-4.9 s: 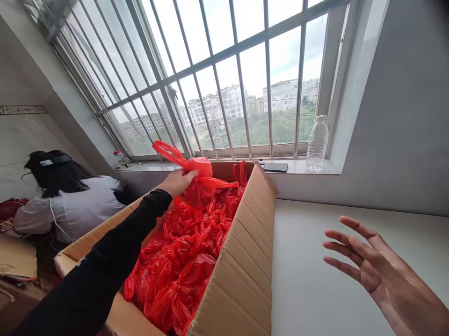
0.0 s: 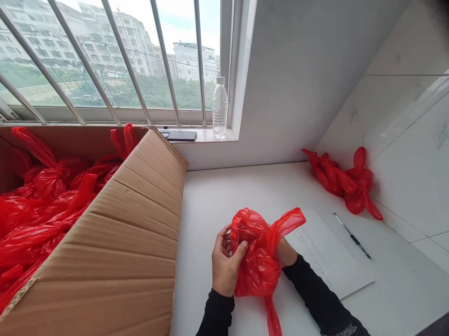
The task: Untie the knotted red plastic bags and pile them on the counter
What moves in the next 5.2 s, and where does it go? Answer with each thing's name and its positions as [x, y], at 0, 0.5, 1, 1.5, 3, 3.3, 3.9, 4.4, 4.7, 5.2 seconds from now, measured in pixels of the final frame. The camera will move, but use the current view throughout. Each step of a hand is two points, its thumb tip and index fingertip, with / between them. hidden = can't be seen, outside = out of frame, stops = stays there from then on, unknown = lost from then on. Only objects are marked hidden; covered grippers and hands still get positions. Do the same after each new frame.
knotted red plastic bag: [255, 255] [246, 243] [252, 243] [252, 245] [256, 257] [256, 258] [258, 251] stops
left hand: [245, 241]/[233, 225] [241, 237]/[225, 223] [243, 239]/[232, 221] [240, 236]/[237, 227] [243, 238]/[242, 233] [241, 237]/[241, 234] [259, 249]/[245, 226] [249, 241]/[245, 224] stops
right hand: [251, 233]/[241, 233] [270, 216]/[249, 224] [256, 229]/[248, 222] [261, 221]/[249, 221] [252, 237]/[246, 231] [252, 239]/[246, 232] [256, 231]/[252, 227] unknown

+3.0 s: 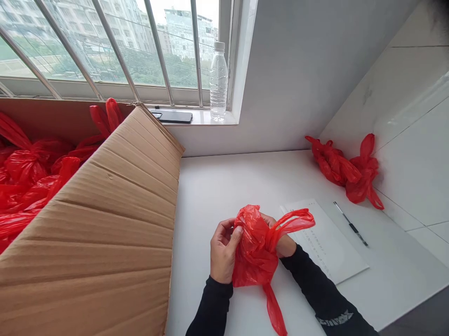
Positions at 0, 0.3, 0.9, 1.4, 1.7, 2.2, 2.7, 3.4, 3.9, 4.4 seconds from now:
knotted red plastic bag: [254, 246] [254, 246] [256, 241] [257, 238] [257, 238] [257, 239] [259, 240] [244, 229] [246, 232] [246, 234]
left hand: [241, 227]/[240, 222] [238, 226]/[238, 223] [258, 239]/[243, 215] [248, 231]/[243, 213] [247, 230]/[244, 212] [245, 229]/[241, 214] [249, 232]/[244, 214] [235, 225]/[222, 211] [239, 226]/[229, 218] [238, 226]/[235, 226]

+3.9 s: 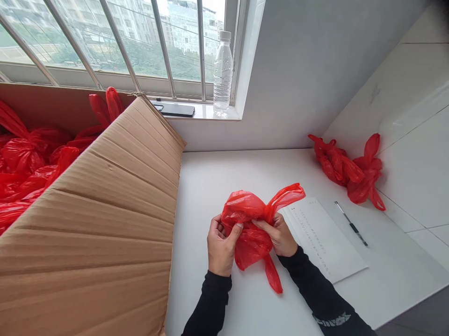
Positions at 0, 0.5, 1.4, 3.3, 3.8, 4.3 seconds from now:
knotted red plastic bag: [247, 229] [247, 230] [246, 230] [260, 217] [263, 214] hidden
left hand: [240, 222]/[230, 214] [239, 222]/[236, 223] [232, 220]/[235, 215] [255, 242]/[248, 210] [244, 252]/[234, 224] [231, 243]/[230, 223]
right hand: [255, 220]/[253, 221] [254, 217]/[251, 214] [255, 218]/[252, 216] [276, 204]/[267, 203] [264, 212]/[258, 205] unknown

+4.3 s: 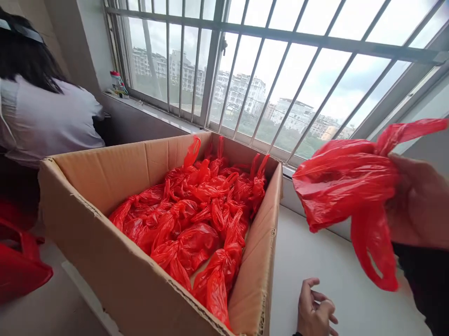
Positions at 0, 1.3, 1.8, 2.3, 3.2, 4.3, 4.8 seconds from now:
knotted red plastic bag: outside outside outside outside [316, 256] [343, 302] [352, 313]
left hand: [329, 304]/[319, 283] [345, 278]/[329, 264] [344, 275]/[325, 260] [343, 277]/[324, 262] [317, 257]/[311, 246] [335, 270]/[351, 281] [344, 284]/[349, 287]

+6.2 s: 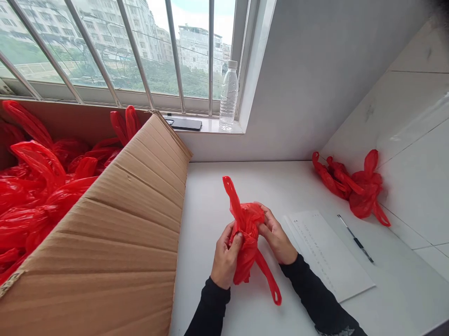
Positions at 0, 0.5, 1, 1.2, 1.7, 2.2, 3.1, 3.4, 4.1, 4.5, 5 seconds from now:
knotted red plastic bag: [246, 238] [245, 236] [245, 232] [245, 232] [244, 228] [238, 230] [238, 228] [235, 230] [237, 228] [239, 223] [237, 224]
left hand: [244, 232]/[246, 220] [241, 232]/[244, 229] [239, 232]/[239, 224] [238, 231]/[240, 224] [238, 231]/[237, 220] [236, 232]/[231, 224] [237, 235]/[235, 229] [233, 232]/[234, 229] [235, 230]/[233, 219] [238, 231]/[236, 221] [237, 229]/[233, 219]
right hand: [258, 220]/[253, 206] [259, 220]/[254, 207] [257, 225]/[249, 213] [253, 227]/[248, 224] [252, 228]/[248, 222] [248, 237]/[242, 227] [250, 234]/[244, 230] [244, 237]/[242, 230] [248, 234]/[244, 218] [251, 231]/[246, 216] [254, 227]/[246, 216]

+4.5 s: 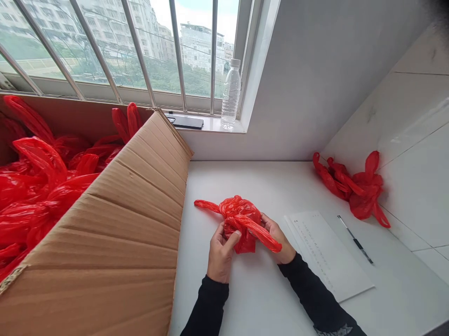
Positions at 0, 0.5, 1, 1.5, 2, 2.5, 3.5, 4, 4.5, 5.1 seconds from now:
left hand: [239, 230]/[237, 220] [237, 228]/[234, 218] [232, 226]/[236, 220] [243, 231]/[243, 225] [238, 228]/[240, 218] [241, 228]/[241, 219] [242, 235]/[239, 221] stops

